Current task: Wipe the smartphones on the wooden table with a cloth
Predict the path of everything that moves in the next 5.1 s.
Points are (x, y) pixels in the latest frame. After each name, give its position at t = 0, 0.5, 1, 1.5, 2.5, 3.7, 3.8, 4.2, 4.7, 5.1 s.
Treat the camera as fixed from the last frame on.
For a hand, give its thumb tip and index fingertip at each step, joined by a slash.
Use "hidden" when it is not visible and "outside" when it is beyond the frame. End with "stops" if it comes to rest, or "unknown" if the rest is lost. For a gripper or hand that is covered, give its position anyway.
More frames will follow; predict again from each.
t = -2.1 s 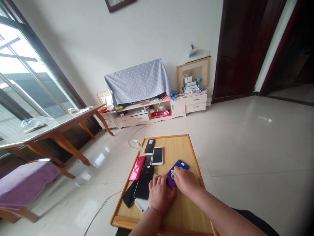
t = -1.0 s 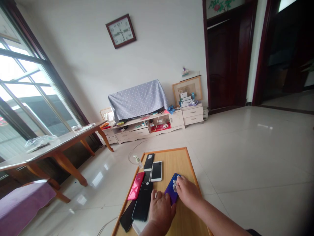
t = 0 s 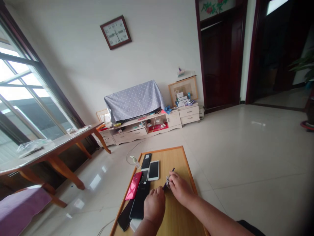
blue-purple smartphone with black screen: (168, 180) (169, 180) (168, 180) (168, 178) (168, 182) (170, 178) (168, 181) (169, 181) (167, 181) (161, 175)
small white wiping cloth: (168, 180) (169, 179) (166, 178) (162, 182) (170, 172) (163, 181) (167, 175) (166, 177) (167, 181) (168, 184)
left hand: (160, 193)/(162, 194) (165, 193)/(165, 189) (161, 190)/(164, 190) (162, 191)/(164, 192) (162, 191)/(164, 190) (163, 191)/(165, 192) (163, 191)/(165, 191) (162, 192)/(163, 190) (160, 190)/(161, 192) (155, 184)/(157, 187)
right hand: (173, 182)/(170, 183) (173, 181)/(172, 182) (170, 180)/(169, 182) (165, 184)/(165, 186) (173, 173)/(173, 176) (168, 182)/(168, 184) (171, 177)/(171, 179) (169, 178)/(169, 180) unknown

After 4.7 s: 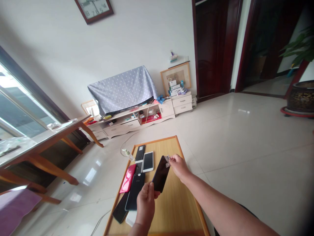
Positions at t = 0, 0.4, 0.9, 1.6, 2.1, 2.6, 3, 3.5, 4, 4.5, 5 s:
blue-purple smartphone with black screen: (161, 174) (155, 168) (164, 179) (164, 179) (164, 180) (165, 179) (164, 180) stops
small white wiping cloth: (161, 173) (162, 177) (171, 164) (169, 170) (168, 171) (169, 169) (165, 169) (166, 170) (164, 169) stops
left hand: (154, 184)/(155, 184) (149, 179)/(151, 181) (157, 184)/(157, 191) (166, 192)/(159, 185) (166, 194)/(158, 185) (165, 194)/(158, 184) (163, 195)/(157, 184) (162, 195)/(155, 183) (162, 195)/(154, 183) stops

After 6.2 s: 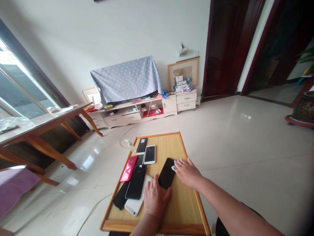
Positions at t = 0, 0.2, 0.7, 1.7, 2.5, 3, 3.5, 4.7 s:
small white wiping cloth: (174, 167) (170, 174) (165, 180) (161, 178) (163, 167) (166, 179) (166, 179) (167, 174)
right hand: (175, 172)/(173, 165) (170, 181)/(168, 172) (166, 187)/(163, 179) (162, 186)/(158, 177) (164, 169)/(162, 162) (170, 183)/(166, 175) (168, 182)/(166, 174) (170, 167)/(168, 169)

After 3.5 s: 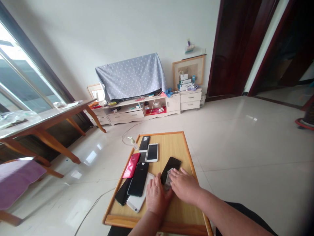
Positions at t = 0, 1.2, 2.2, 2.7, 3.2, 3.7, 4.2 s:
small white wiping cloth: (169, 178) (170, 173) (168, 168) (170, 162) (169, 165) (170, 163) (169, 161)
right hand: (172, 181)/(169, 173) (173, 166)/(171, 168) (174, 168)/(171, 169) (173, 165)/(172, 169) (169, 170)/(169, 165) (169, 169)/(169, 163) (169, 167)/(167, 160)

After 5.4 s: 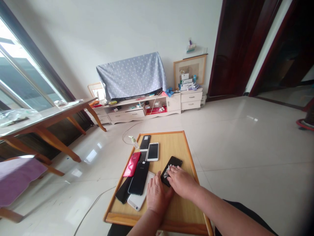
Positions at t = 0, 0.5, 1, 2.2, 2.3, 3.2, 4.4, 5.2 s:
small white wiping cloth: (167, 172) (170, 178) (169, 178) (171, 167) (174, 162) (166, 171) (176, 166) (171, 178)
right hand: (167, 178)/(166, 171) (168, 187)/(166, 181) (169, 184)/(167, 176) (170, 175)/(168, 172) (173, 166)/(172, 165) (166, 175)/(163, 170) (177, 173)/(174, 169) (172, 185)/(170, 187)

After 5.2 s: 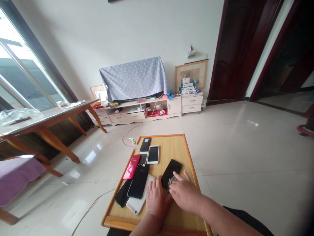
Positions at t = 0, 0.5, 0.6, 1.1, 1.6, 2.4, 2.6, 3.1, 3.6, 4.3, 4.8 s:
small white wiping cloth: (171, 182) (172, 175) (176, 169) (173, 166) (170, 167) (173, 165) (174, 169) (168, 181) (171, 179) (167, 174) (165, 171)
right hand: (173, 188)/(170, 191) (173, 183)/(169, 182) (176, 175)/(174, 174) (173, 172)/(171, 170) (171, 173)/(168, 170) (174, 168)/(171, 167) (174, 172)/(172, 171) (168, 189)/(165, 188) (171, 184)/(169, 182) (168, 180)/(164, 177) (167, 177)/(162, 173)

